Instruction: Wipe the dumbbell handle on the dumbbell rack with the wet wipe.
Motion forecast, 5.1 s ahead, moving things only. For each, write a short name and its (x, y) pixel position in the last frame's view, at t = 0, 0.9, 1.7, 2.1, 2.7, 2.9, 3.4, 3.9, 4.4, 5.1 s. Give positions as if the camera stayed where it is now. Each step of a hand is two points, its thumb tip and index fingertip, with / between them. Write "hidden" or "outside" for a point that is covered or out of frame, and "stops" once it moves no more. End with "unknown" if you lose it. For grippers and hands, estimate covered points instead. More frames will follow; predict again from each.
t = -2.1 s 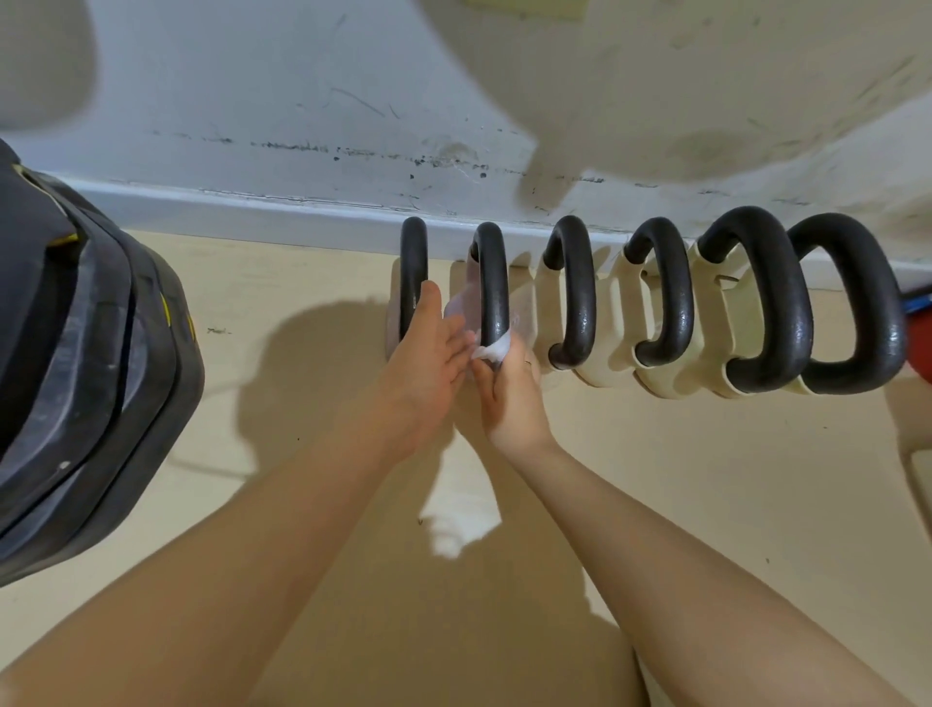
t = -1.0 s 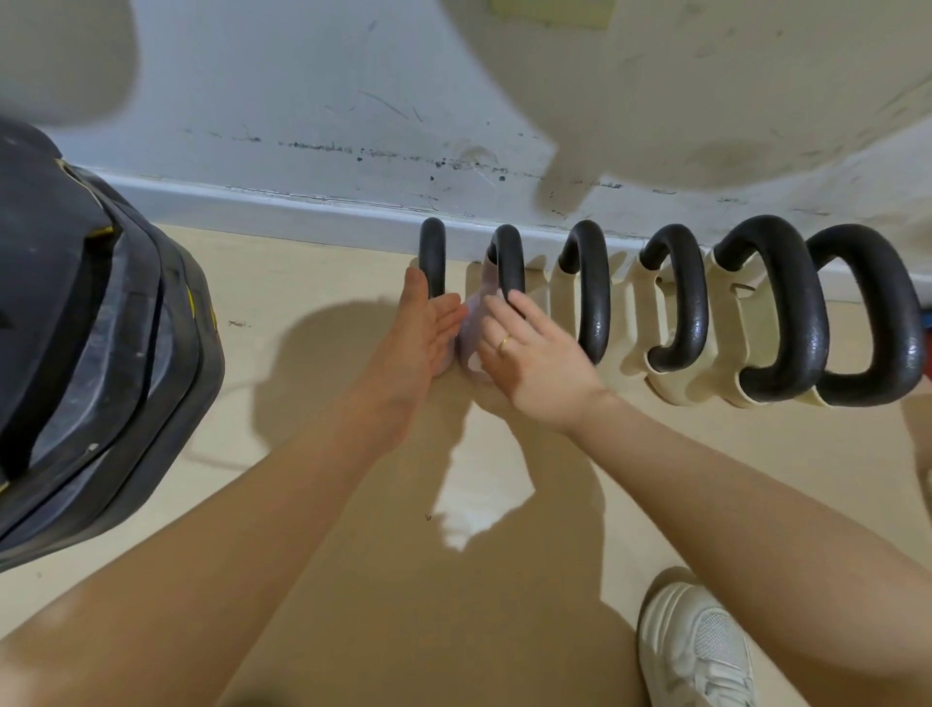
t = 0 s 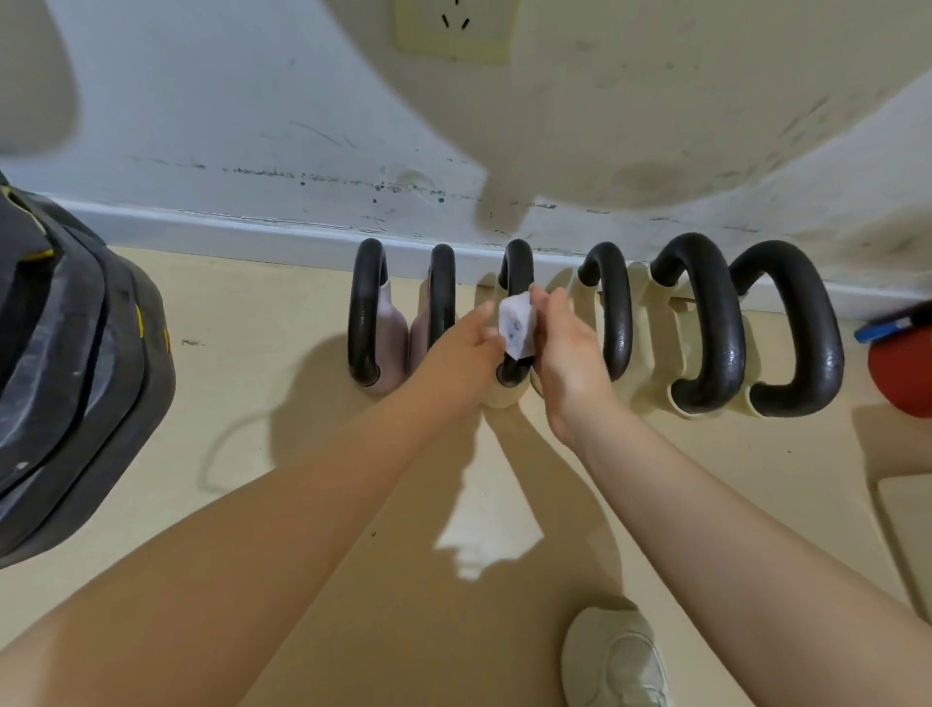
white wet wipe: (515, 325) (518, 252) (510, 242) (502, 266) hidden hidden hidden hidden (524, 285) (516, 272)
left hand: (502, 337)/(526, 312) (530, 322)/(514, 339) (538, 314)/(532, 303) (546, 318)/(538, 292) (534, 314)/(483, 297) (522, 322)/(478, 292) (473, 326)/(482, 305) (442, 323)/(461, 299) (493, 294)/(515, 290) (523, 324)/(517, 305)
right hand: (542, 291)/(506, 303) (517, 248)/(510, 255) (509, 231)/(496, 255) (498, 265)/(514, 276) (483, 289)/(521, 311) (489, 281)/(519, 308) (518, 369)/(533, 364) (498, 371)/(495, 338) (521, 269)/(550, 259) (516, 253)/(498, 295)

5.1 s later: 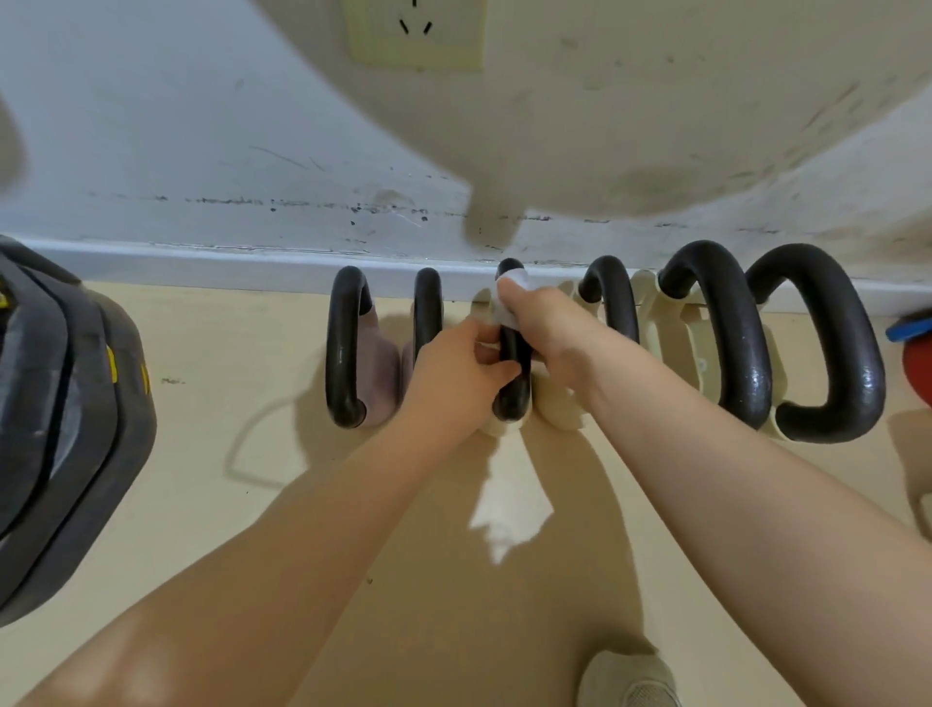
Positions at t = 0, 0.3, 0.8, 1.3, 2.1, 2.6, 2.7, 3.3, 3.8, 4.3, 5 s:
white wet wipe: (508, 296) (507, 294) (515, 350) (525, 392) (530, 370) (527, 391) (525, 384) (507, 341) (494, 308) (553, 358) (650, 379)
left hand: (518, 357)/(511, 334) (514, 365)/(513, 350) (481, 346)/(491, 325) (511, 335)/(527, 363) (496, 345)/(501, 371) (523, 368)/(515, 357) (518, 358)/(517, 352) (527, 382)/(514, 348) (523, 381)/(511, 360) (528, 381)/(538, 374) (619, 348)/(632, 355)
right hand: (507, 276)/(490, 322) (501, 273)/(489, 321) (494, 360)/(506, 392) (482, 389)/(492, 416) (500, 385)/(492, 369) (500, 413)/(495, 368) (514, 376)/(505, 341) (511, 262)/(489, 303) (502, 299)/(482, 274) (554, 375)/(522, 342) (677, 363)/(626, 331)

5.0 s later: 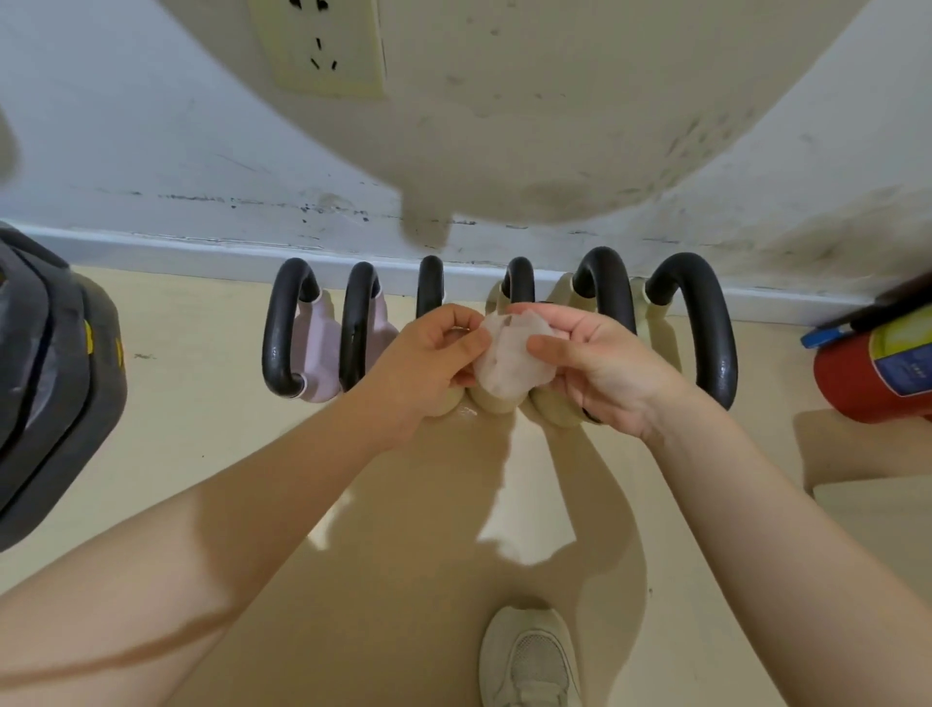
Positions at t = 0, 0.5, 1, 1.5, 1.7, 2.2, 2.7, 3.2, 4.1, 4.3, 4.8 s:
white wet wipe: (511, 354) (600, 284) (521, 274) (506, 282) (497, 300) (502, 288) (507, 276) (512, 263) (516, 293) (514, 310) (521, 354)
left hand: (488, 329)/(496, 334) (520, 299)/(505, 279) (537, 320)/(524, 323) (535, 320)/(525, 329) (536, 321)/(521, 344) (532, 322)/(521, 346) (529, 319)/(516, 344) (532, 321)/(528, 348) (537, 348)/(531, 351) (520, 368)/(519, 347) (504, 310)/(525, 345)
right hand: (525, 340)/(499, 316) (590, 273)/(588, 269) (521, 268)/(530, 256) (507, 267)/(501, 281) (504, 282)/(517, 301) (461, 288)/(514, 309) (481, 261)/(508, 290) (505, 270)/(507, 282) (499, 299)/(498, 320) (500, 320)/(492, 326) (496, 349)/(500, 362)

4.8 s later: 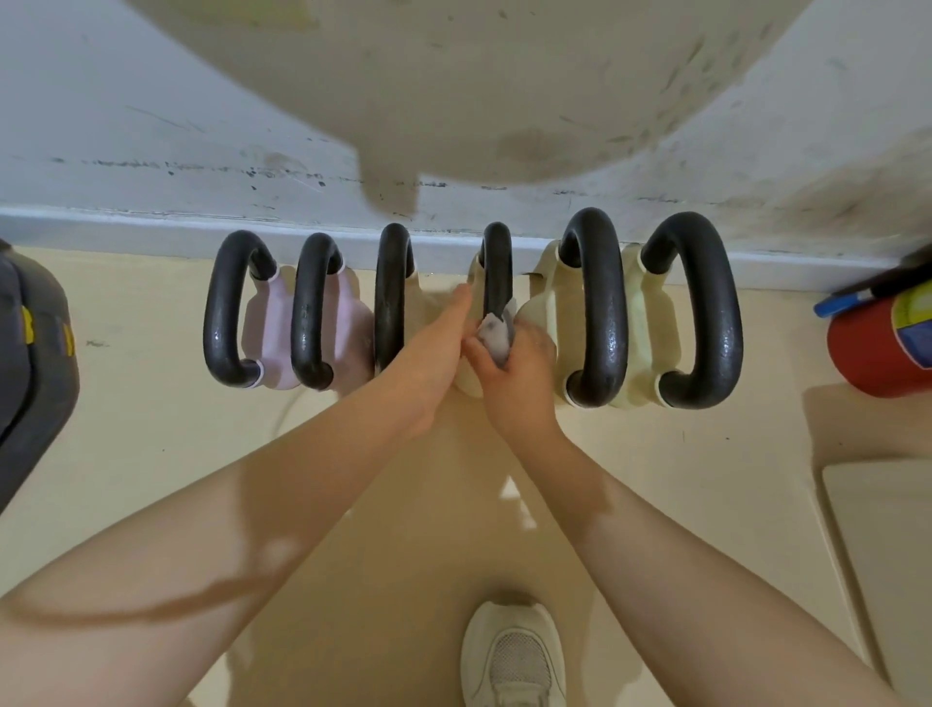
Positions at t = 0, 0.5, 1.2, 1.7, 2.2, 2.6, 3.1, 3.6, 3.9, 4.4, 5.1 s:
white wet wipe: (497, 334) (514, 308) (499, 269) (487, 290) (477, 308) (503, 315) (526, 364) (698, 245) (653, 221) (596, 240) (569, 224)
left hand: (473, 283)/(501, 323) (471, 282)/(504, 322) (455, 266)/(491, 305) (417, 271)/(462, 295) (427, 263)/(467, 293) (439, 271)/(480, 301) (460, 285)/(501, 312) (631, 276)/(589, 282) (647, 276)/(613, 292) (633, 280)/(617, 290) (624, 278)/(614, 281)
right hand: (467, 328)/(474, 343) (496, 314)/(527, 287) (480, 293)/(486, 265) (467, 328)/(510, 343) (488, 370)/(477, 350) (498, 365)/(493, 313) (547, 368)/(528, 350) (696, 226)/(699, 246) (669, 213)/(640, 210) (618, 186)/(596, 233) (580, 198)/(554, 208)

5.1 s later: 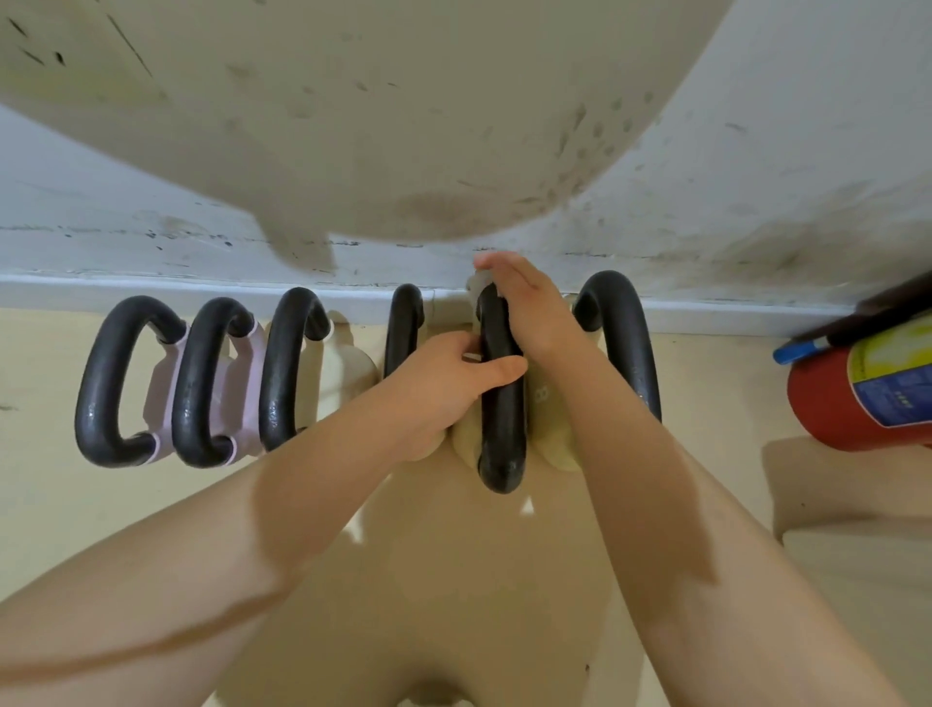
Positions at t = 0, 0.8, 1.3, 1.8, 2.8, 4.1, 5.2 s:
white wet wipe: (481, 287) (486, 289) (490, 290) (503, 300) (520, 410) (508, 390) hidden
left hand: (529, 352)/(524, 352) (538, 380)/(520, 396) (543, 378)/(500, 410) (536, 376)/(514, 405) (512, 404)/(505, 385) (511, 412)/(512, 381) (405, 313)/(439, 328)
right hand: (489, 260)/(464, 270) (461, 301)/(488, 337) (477, 268)/(465, 287) (507, 282)/(512, 289) (534, 401)/(502, 400) (506, 393)/(531, 331) (475, 329)/(510, 343)

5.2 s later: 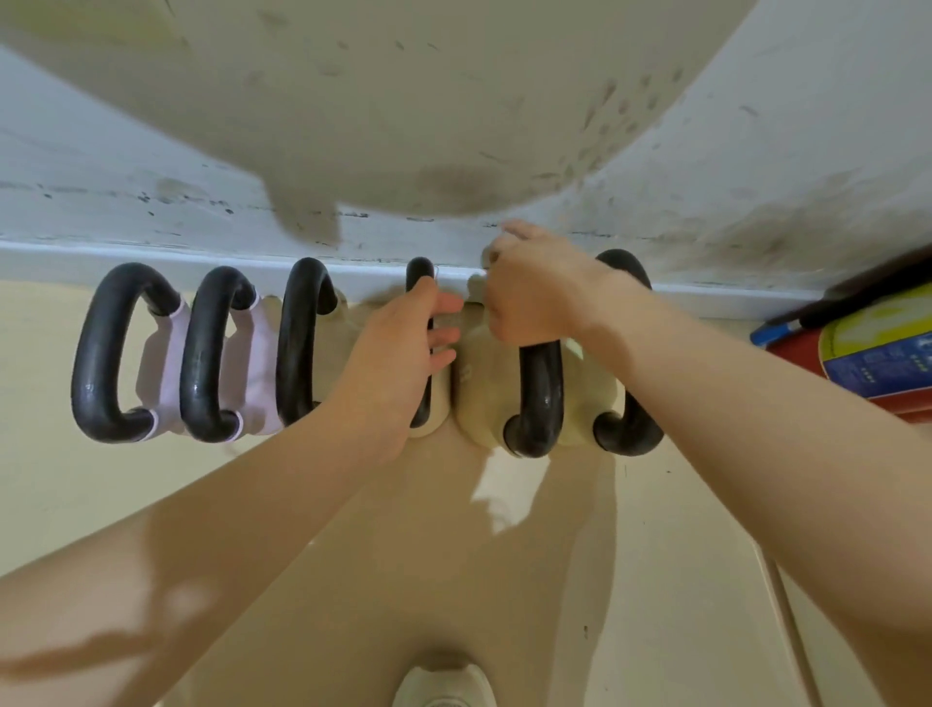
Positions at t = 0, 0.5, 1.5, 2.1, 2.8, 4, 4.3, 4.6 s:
white wet wipe: hidden hidden (529, 312) (558, 371) (623, 281) (644, 301) (648, 305) (658, 338)
left hand: (433, 281)/(468, 297) (426, 294)/(461, 297) (532, 329)/(538, 337) (526, 341)/(520, 318) (632, 368)/(617, 345) (671, 351)/(644, 346) (685, 349)/(639, 335) (658, 395)/(641, 342)
right hand: (491, 303)/(526, 317) (518, 409)/(519, 398) (527, 336)/(533, 295) (552, 407)/(521, 378) (638, 283)/(614, 259) (619, 271)/(592, 254) (642, 311)/(638, 268) (661, 334)/(631, 347)

